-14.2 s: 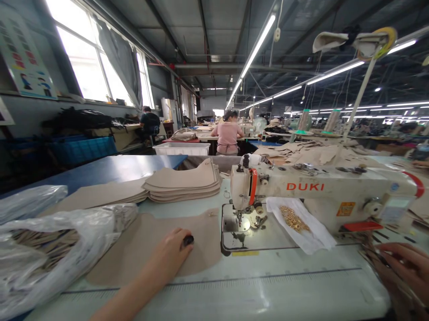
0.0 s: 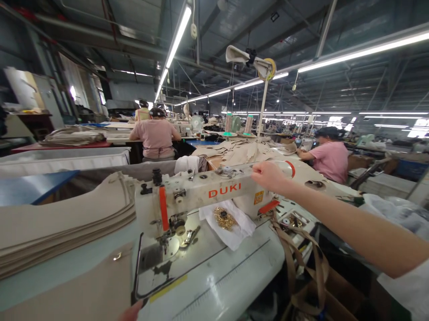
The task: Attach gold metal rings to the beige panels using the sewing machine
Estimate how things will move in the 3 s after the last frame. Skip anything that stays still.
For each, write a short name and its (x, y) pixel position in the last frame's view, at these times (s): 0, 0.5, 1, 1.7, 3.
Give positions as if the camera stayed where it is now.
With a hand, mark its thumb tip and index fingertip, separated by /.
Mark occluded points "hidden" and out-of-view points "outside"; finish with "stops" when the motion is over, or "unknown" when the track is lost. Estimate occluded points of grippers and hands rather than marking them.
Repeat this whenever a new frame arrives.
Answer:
thin sewing thread: (253, 171) (248, 200) (224, 208) (219, 189) (215, 196)
right hand: (256, 175)/(262, 177) (251, 207)/(262, 215) (226, 227)/(231, 229) (222, 157)/(223, 170) (281, 217)/(285, 220)

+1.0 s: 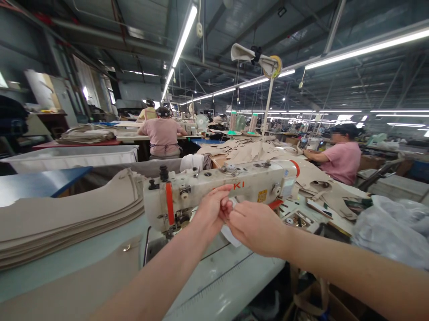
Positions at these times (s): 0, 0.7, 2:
thin sewing thread: (228, 205) (223, 187) (219, 193)
left hand: (231, 193)/(230, 187) (222, 202)/(221, 198) (218, 200)/(218, 199)
right hand: (230, 223)/(234, 226) (226, 155)/(227, 168) (284, 217)/(289, 219)

